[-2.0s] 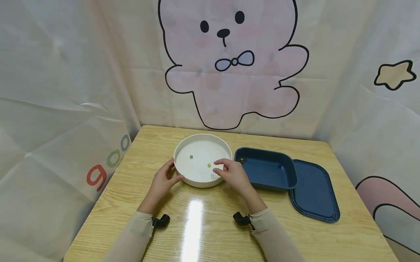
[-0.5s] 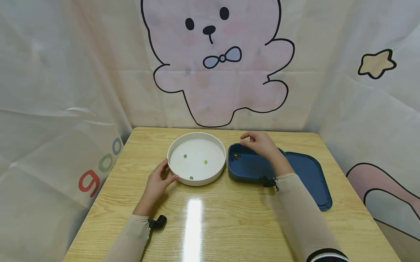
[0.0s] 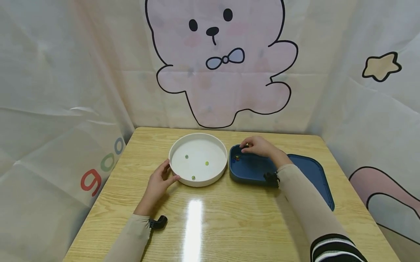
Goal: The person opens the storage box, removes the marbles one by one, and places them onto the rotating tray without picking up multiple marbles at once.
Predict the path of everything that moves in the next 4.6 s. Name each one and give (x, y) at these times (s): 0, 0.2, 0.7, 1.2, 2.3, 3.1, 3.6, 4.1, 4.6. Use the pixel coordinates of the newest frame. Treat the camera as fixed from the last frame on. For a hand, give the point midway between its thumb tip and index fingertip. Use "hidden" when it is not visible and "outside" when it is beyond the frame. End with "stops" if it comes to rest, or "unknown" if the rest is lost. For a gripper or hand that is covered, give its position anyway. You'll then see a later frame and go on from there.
red glass marble: (237, 157) (237, 157) (237, 157) (239, 159) (241, 145) (223, 146) (206, 155) (203, 162) hidden
right hand: (243, 149) (243, 150) (241, 155) (242, 162) (243, 147) (225, 148) (208, 157) (204, 164) (209, 162)

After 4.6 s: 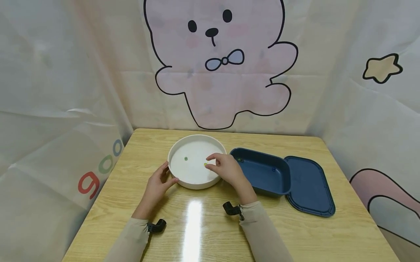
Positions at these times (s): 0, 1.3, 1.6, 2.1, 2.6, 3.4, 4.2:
brown glass marble: hidden hidden hidden hidden (243, 160) (242, 158) (242, 147)
right hand: (209, 164) (246, 147) (248, 155) (246, 160) (247, 164) (245, 160) (245, 147)

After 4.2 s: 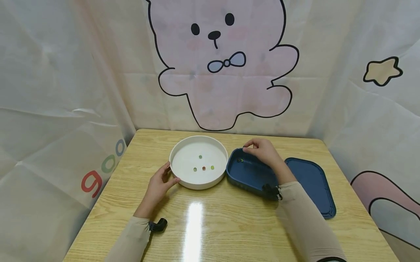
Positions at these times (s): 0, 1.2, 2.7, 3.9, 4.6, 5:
brown glass marble: (243, 148) (205, 147) (201, 171) stops
right hand: (246, 148) (210, 147) (231, 141) (249, 154) (245, 160) (246, 163)

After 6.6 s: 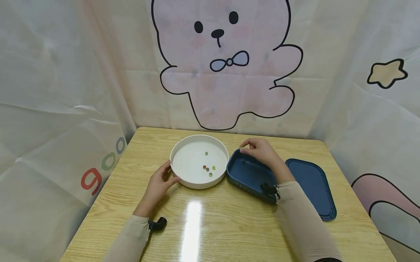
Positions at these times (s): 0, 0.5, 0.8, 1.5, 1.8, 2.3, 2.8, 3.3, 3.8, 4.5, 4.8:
yellow glass marble: (240, 148) (222, 147) (210, 146) (198, 151) (197, 156) (197, 163) stops
right hand: (243, 149) (225, 149) (212, 148) (200, 153) (198, 153) (213, 149) (239, 145) (245, 149) (246, 153) (246, 159) (246, 161)

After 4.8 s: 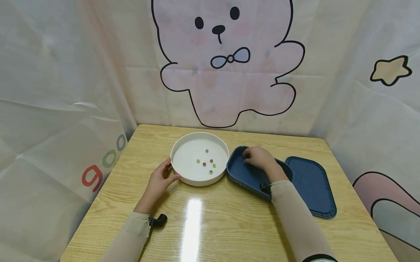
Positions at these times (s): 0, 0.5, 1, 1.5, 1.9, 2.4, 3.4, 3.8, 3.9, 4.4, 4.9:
dark green glass marble: (245, 160) (244, 161) (242, 159) (241, 154) (243, 147) (237, 140) (200, 146) (200, 157) stops
right hand: (247, 159) (245, 163) (244, 162) (244, 156) (247, 148) (239, 142) (202, 148) (202, 146) (204, 145) (220, 139) (248, 143)

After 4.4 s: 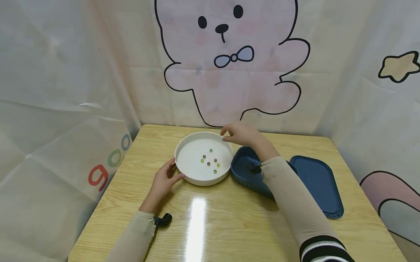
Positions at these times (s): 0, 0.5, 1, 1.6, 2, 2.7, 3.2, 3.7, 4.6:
blue glass marble: hidden hidden (289, 177) (289, 177) (289, 177) (289, 177) (286, 175) (285, 163) (266, 152)
right hand: (224, 139) (252, 143) (275, 154) (291, 167) (292, 171) (290, 177) (288, 177) (288, 166) (269, 154)

